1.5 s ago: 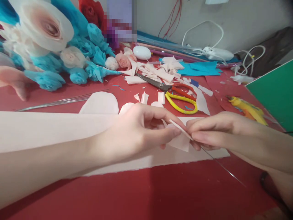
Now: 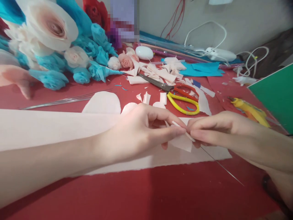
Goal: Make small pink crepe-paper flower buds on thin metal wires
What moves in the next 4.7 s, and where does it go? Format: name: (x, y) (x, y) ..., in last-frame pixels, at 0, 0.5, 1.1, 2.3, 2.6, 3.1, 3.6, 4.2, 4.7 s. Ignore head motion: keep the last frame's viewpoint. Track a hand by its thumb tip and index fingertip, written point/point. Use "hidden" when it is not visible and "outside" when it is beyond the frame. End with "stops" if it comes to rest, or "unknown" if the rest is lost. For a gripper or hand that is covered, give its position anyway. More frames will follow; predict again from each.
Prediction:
thin metal wire with pink crepe-paper bud: (189, 136) (186, 131) (187, 133) (178, 125) stops
left hand: (185, 130)/(185, 138) (183, 125)/(186, 134) (181, 124)/(184, 131) (178, 118)/(177, 125) (177, 118)/(176, 125) (176, 118)/(177, 126) (178, 119)/(178, 128) (178, 120)/(176, 130) (179, 119)/(176, 129)
right hand: (189, 136)/(191, 150) (198, 125)/(189, 133) (193, 131)/(191, 138) (213, 103)/(211, 113) (214, 105)/(217, 112) (222, 96)/(224, 97) (227, 86)/(238, 98) (238, 84)/(247, 113) (227, 99)/(253, 108)

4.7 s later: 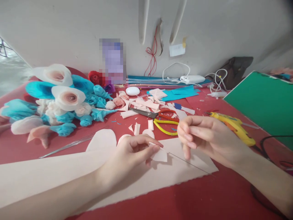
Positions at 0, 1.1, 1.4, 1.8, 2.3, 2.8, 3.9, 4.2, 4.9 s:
thin metal wire with pink crepe-paper bud: (162, 151) (162, 151) (162, 152) (162, 151) (163, 153) (164, 150) (161, 149) (161, 149) (158, 146)
left hand: (160, 145)/(161, 154) (159, 146)/(161, 153) (159, 146)/(160, 155) (159, 146)/(161, 153) (160, 148)/(164, 156) (163, 154)/(163, 150) (161, 149)/(162, 158) (161, 151)/(162, 159) (159, 143)/(154, 157)
right hand: (182, 130)/(189, 138) (179, 128)/(181, 134) (178, 123)/(180, 127) (179, 125)/(175, 114) (164, 149)/(166, 159) (165, 149)/(165, 154) (160, 154)/(163, 154) (160, 156)/(163, 155) (173, 136)/(168, 128)

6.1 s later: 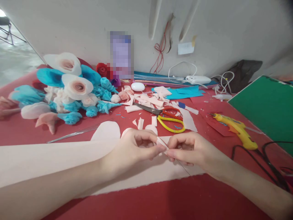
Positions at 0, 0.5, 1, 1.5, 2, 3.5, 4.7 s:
thin metal wire with pink crepe-paper bud: (164, 145) (165, 146) (163, 147) (174, 139) (180, 145) (189, 142) (182, 145)
left hand: (164, 147)/(166, 154) (165, 146)/(168, 154) (164, 147)/(165, 154) (171, 150)/(179, 148) (179, 153)/(182, 162) (154, 118)/(160, 125) (179, 154)/(183, 154)
right hand: (163, 152)/(170, 159) (166, 145)/(170, 161) (164, 153)/(165, 157) (170, 148)/(171, 154) (174, 155)/(171, 158) (184, 139)/(188, 147) (183, 145)/(186, 150)

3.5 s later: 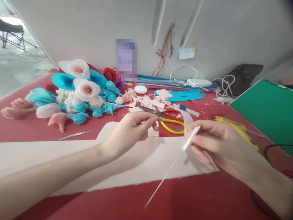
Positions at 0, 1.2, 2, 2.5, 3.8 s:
thin metal wire with pink crepe-paper bud: (189, 141) (181, 143) (181, 145) (179, 144) (182, 146)
left hand: (156, 119)/(161, 125) (179, 151)/(183, 151) (177, 149)/(184, 150) (176, 148)/(183, 151) (173, 156)/(187, 153)
right hand: (183, 138)/(188, 145) (183, 144)/(186, 149) (180, 145)/(185, 151) (175, 147)/(178, 147) (180, 148)/(188, 150)

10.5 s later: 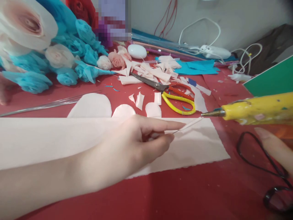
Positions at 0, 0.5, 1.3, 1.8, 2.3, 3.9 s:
thin metal wire with pink crepe-paper bud: (189, 125) (188, 126) (197, 137) (201, 144) (204, 144) (198, 159)
left hand: (170, 135)/(181, 130) (169, 136)/(181, 126) (169, 146)/(196, 147) (169, 151)/(201, 152) (171, 152)/(211, 151) (176, 163)/(204, 173)

